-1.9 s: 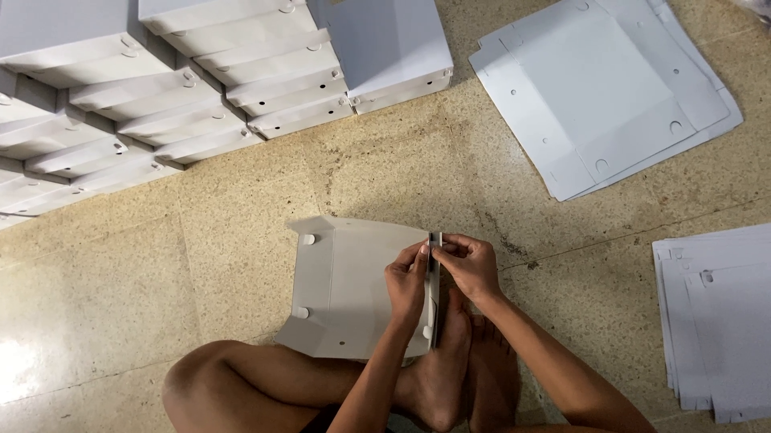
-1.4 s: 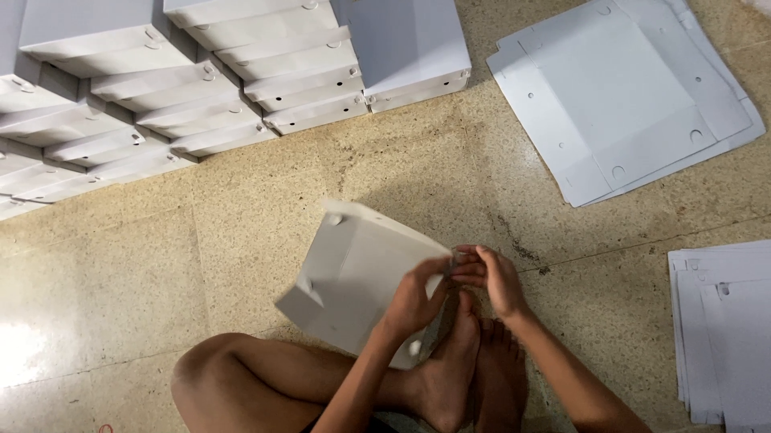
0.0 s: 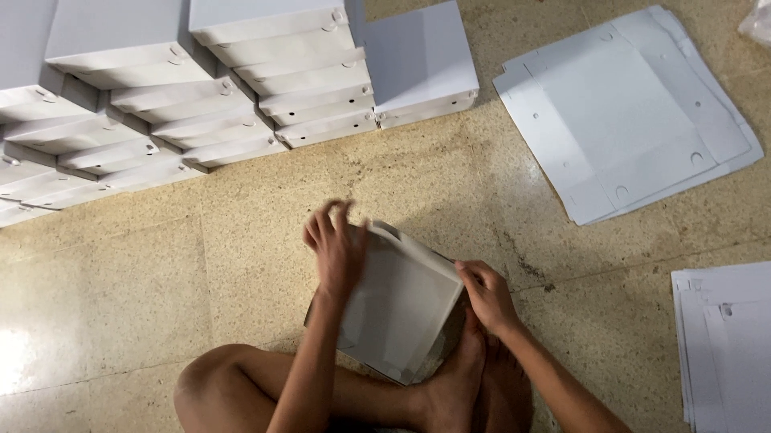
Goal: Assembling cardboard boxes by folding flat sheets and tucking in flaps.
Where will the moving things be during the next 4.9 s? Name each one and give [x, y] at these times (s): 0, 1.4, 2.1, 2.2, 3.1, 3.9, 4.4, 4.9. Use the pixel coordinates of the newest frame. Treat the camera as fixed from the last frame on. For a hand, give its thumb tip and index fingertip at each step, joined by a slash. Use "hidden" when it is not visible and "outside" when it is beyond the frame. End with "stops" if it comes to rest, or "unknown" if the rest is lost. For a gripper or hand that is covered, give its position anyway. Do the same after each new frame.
deep cardboard box base with gray interior: [388, 301] [368, 294] [372, 293] [371, 293] [363, 294] [384, 298] stops
left hand: [368, 221]/[351, 202] [431, 316]/[433, 306] [423, 312]/[434, 311] [423, 312]/[434, 311] [427, 309]/[429, 308] [434, 283]/[444, 263] [441, 274]/[447, 271] [456, 286]/[452, 265]
right hand: [460, 266]/[453, 269] [442, 310]/[440, 297] [440, 309]/[445, 303] [442, 309]/[444, 303] [436, 308]/[431, 315] [456, 276]/[455, 256] [454, 279]/[457, 260] [454, 282]/[457, 251]

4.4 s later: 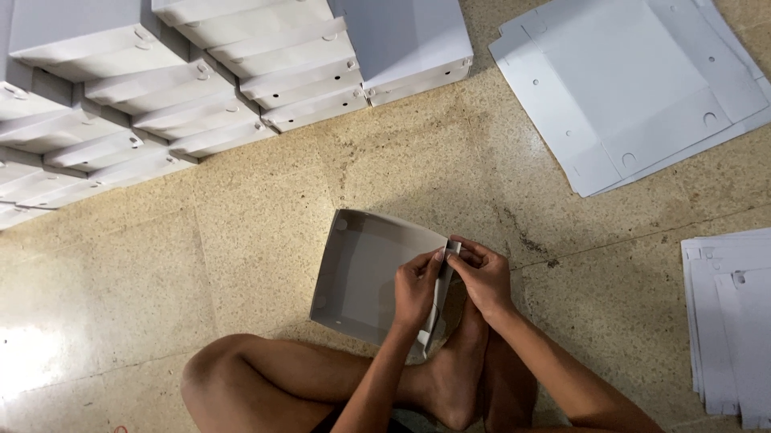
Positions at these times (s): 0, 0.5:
left hand: [437, 254]/[444, 250] [453, 266]/[449, 244]

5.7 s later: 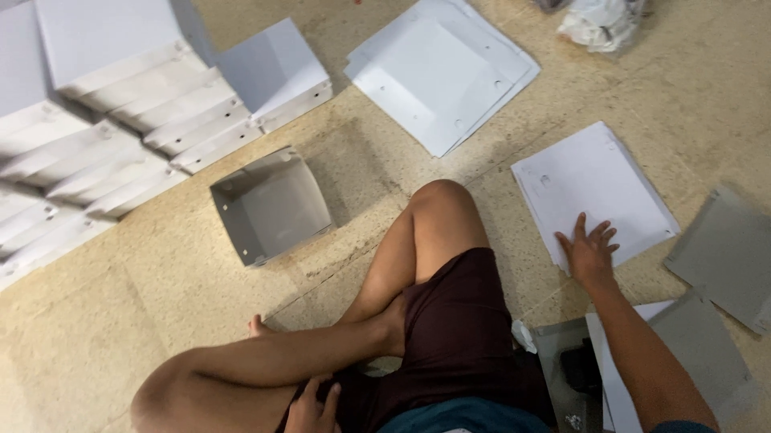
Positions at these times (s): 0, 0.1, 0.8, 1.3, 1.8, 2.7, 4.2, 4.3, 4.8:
deep cardboard box base with gray interior: [272, 207] [272, 207] [252, 220] [209, 268] [189, 273] hidden [185, 270] stops
shallow white cardboard lid sheet: [595, 196] [589, 194] [593, 202] [591, 209] [580, 216] [599, 196] [316, 195] [307, 199] [292, 201]
left hand: [334, 392]/[329, 384] [337, 378]/[336, 373] [247, 277]/[240, 262] [226, 325]/[215, 319] [244, 304]/[248, 283] [527, 244]/[560, 227] [337, 257]/[319, 240] [335, 255]/[325, 240] [330, 251]/[332, 241]
right hand: [558, 233]/[584, 215] [563, 232]/[580, 213] [556, 241]/[593, 223] [569, 250]/[582, 226] [546, 257]/[553, 233] [561, 259]/[575, 238] [361, 195]/[367, 192] [354, 198]/[359, 191] [335, 221]/[349, 215]

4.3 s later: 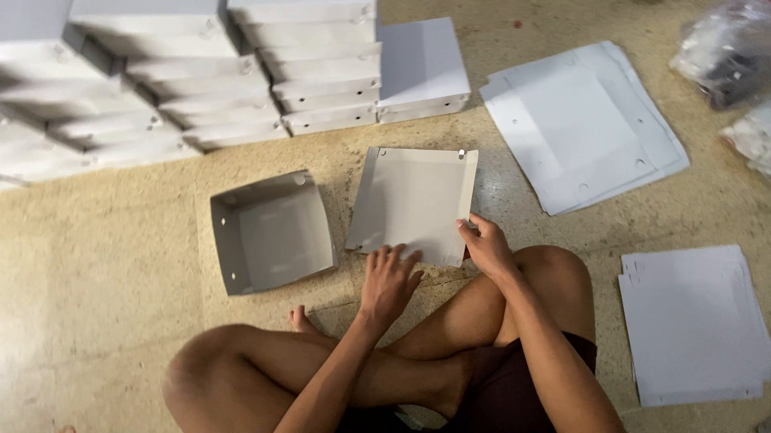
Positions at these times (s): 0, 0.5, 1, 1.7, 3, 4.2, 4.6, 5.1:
shallow white cardboard lid sheet: [413, 204] [401, 202] [422, 260] [424, 253] [425, 193] [422, 179] [407, 203] [398, 219]
left hand: [421, 273]/[417, 254] [418, 267]/[426, 257] [486, 257]/[471, 220] [462, 332]/[462, 301] [449, 252]/[445, 252] [438, 239]/[439, 222] [453, 252]/[448, 232] [452, 256]/[450, 240]
right hand: [464, 222]/[465, 214] [441, 241]/[450, 236] [492, 208]/[485, 205] [491, 214]/[489, 213] [461, 227]/[455, 223] [450, 237]/[450, 226] [460, 239]/[461, 222] [459, 255]/[459, 226]

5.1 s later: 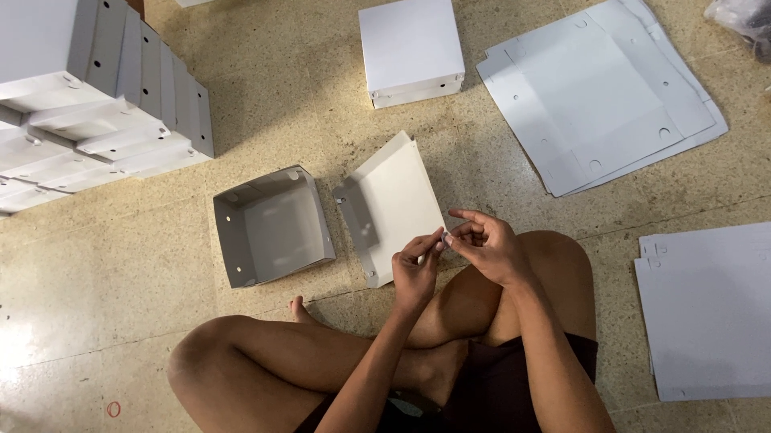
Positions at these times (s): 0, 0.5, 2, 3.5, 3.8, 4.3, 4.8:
shallow white cardboard lid sheet: [389, 208] [390, 210] [413, 246] [411, 260] [413, 260] [410, 264] [407, 268]
left hand: [445, 244]/[442, 228] [447, 241]/[445, 231] [422, 249]/[434, 251] [449, 207]/[449, 204] [442, 204]/[449, 200] [440, 205]/[447, 204] [444, 209]/[445, 209]
right hand: [451, 243]/[453, 213] [451, 238]/[452, 222] [449, 209]/[457, 194] [454, 204]/[458, 202] [453, 205]/[455, 202] [456, 207]/[460, 207] [448, 232]/[445, 215]

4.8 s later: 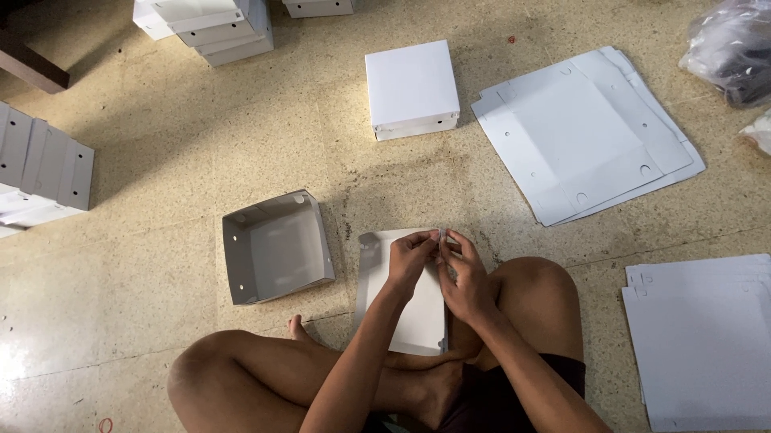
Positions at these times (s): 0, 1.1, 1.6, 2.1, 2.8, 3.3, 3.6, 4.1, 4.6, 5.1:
shallow white cardboard lid sheet: [402, 291] [413, 268] [420, 284] [413, 286] [434, 211] [404, 293] [403, 291] [399, 290] stops
left hand: [438, 236]/[440, 236] [346, 258]/[335, 230] [357, 237]/[360, 223] [352, 230]/[362, 225] [332, 255]/[327, 230] [447, 340]/[445, 319] [451, 339]/[455, 329] [449, 338]/[452, 325] [449, 336]/[452, 324] [450, 333]/[448, 320]
right hand: [442, 257]/[439, 242] [477, 242]/[488, 220] [477, 239]/[479, 220] [480, 230]/[472, 220] [505, 242]/[511, 235] [464, 344]/[476, 339] [459, 349]/[469, 341] [457, 332]/[459, 335] [457, 332]/[459, 333] [452, 334]/[453, 329]

